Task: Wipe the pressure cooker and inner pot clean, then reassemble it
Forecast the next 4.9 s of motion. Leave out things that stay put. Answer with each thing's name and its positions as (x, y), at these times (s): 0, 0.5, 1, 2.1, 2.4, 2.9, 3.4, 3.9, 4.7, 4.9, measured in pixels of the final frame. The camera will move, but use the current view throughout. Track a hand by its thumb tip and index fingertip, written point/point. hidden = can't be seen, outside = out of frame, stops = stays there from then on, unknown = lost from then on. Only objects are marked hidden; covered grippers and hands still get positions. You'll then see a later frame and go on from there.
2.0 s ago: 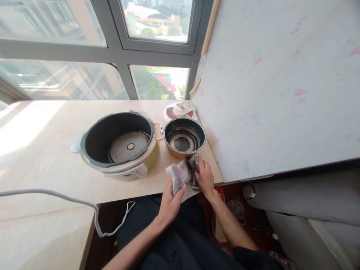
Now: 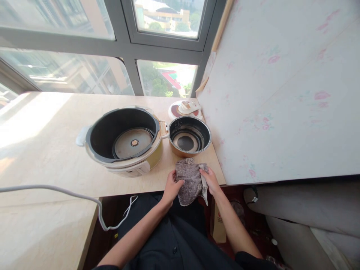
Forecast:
gray-purple cleaning cloth: (190, 181) (187, 187) (185, 187) (179, 172) (175, 150) (132, 127) (109, 145) (100, 135) (126, 114) (120, 120)
pressure cooker body: (125, 140) (125, 140) (125, 140) (125, 140) (125, 140) (135, 144) (137, 142) (135, 143) stops
left hand: (185, 180)/(179, 170) (186, 176)/(187, 173) (183, 174)/(185, 171) (175, 187)/(179, 169) (103, 177)/(108, 170) (85, 133)/(84, 130) (80, 131)/(88, 128) (81, 132)/(86, 127) unknown
right hand: (198, 168)/(199, 168) (189, 169)/(186, 169) (187, 171)/(190, 171) (170, 191)/(169, 168) (167, 152)/(172, 139) (120, 121)/(126, 104) (106, 155)/(95, 139) (106, 139)/(94, 126) (113, 111)/(107, 98) (101, 119)/(97, 114)

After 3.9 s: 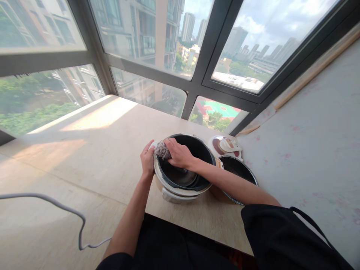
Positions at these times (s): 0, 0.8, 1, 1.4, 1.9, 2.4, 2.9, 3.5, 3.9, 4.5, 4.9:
gray-purple cleaning cloth: (165, 151) (188, 140) (182, 144) (163, 152) (171, 176) (197, 190) (181, 172) (178, 170) (186, 178) (180, 168) (177, 170)
right hand: (168, 157)/(163, 143) (181, 135)/(179, 123) (170, 139)/(167, 133) (159, 152)/(152, 149) (169, 184)/(159, 181) (198, 201)/(186, 188) (168, 171)/(164, 165) (162, 162)/(168, 149) (178, 183)/(166, 179) (168, 163)/(164, 157) (164, 155)/(168, 148)

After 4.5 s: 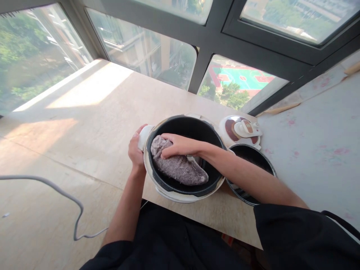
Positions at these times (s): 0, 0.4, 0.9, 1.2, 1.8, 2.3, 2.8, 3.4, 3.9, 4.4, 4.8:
gray-purple cleaning cloth: (178, 164) (176, 161) (184, 174) (197, 164) (192, 134) (188, 157) (181, 147) (166, 147) (174, 167) (183, 165) (190, 140)
right hand: (162, 157)/(159, 148) (160, 143)/(165, 133) (165, 175)/(161, 165) (187, 181)/(174, 178) (190, 147)/(175, 144) (192, 168)/(184, 156) (181, 164)/(183, 143) (166, 158)/(163, 143) (182, 177)/(173, 177) (194, 172)/(185, 162) (185, 140)/(193, 126)

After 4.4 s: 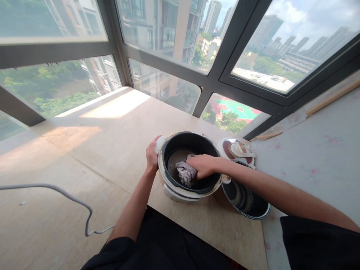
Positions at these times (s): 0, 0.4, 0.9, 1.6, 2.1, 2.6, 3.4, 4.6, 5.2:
gray-purple cleaning cloth: (187, 172) (194, 151) (178, 157) (197, 174) (201, 151) (183, 138) (201, 170) (179, 159) (194, 159)
right hand: (196, 178)/(188, 169) (190, 150)/(196, 140) (171, 160)/(169, 148) (212, 182)/(197, 178) (205, 157)/(196, 147) (186, 147)/(186, 136) (209, 171)/(205, 169) (184, 169)/(175, 160) (190, 167)/(195, 154)

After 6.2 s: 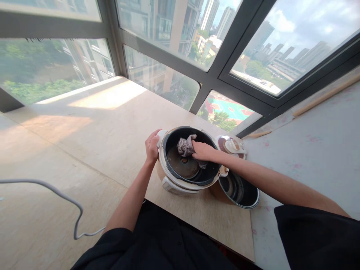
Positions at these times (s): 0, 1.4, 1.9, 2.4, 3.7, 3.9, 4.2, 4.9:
gray-purple cleaning cloth: (188, 149) (178, 161) (179, 155) (177, 191) (160, 198) (150, 185) (143, 179) (151, 155)
pressure cooker body: (189, 160) (190, 159) (191, 161) (192, 161) (191, 168) (191, 168) (191, 168) (190, 158)
left hand: (158, 135)/(162, 132) (157, 135)/(162, 132) (158, 134)/(163, 132) (158, 135)/(163, 132) (141, 150)/(152, 145) (135, 199)/(134, 180) (154, 192)/(140, 172) (156, 153)/(151, 148)
right hand: (194, 154)/(192, 146) (174, 163)/(170, 157) (179, 160)/(173, 141) (178, 199)/(161, 188) (162, 204)/(168, 184) (149, 198)/(160, 177) (150, 212)/(150, 185) (224, 157)/(228, 149)

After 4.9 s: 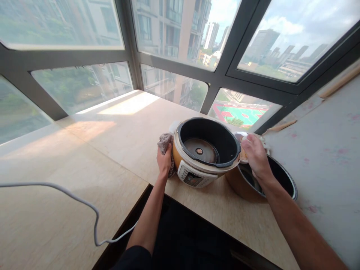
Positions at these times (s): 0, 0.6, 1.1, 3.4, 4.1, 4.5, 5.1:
gray-purple cleaning cloth: (165, 147) (204, 184) (178, 166) hidden (219, 183) (238, 182) (225, 173)
left hand: (170, 143)/(166, 141) (211, 193)/(205, 190) (187, 172)/(165, 166) unknown
right hand: (242, 140)/(246, 134) (238, 143)/(235, 139) (237, 143)/(233, 139) (236, 143)/(240, 143) (246, 168)/(252, 155) (233, 202)/(246, 181) (211, 179)/(232, 175)

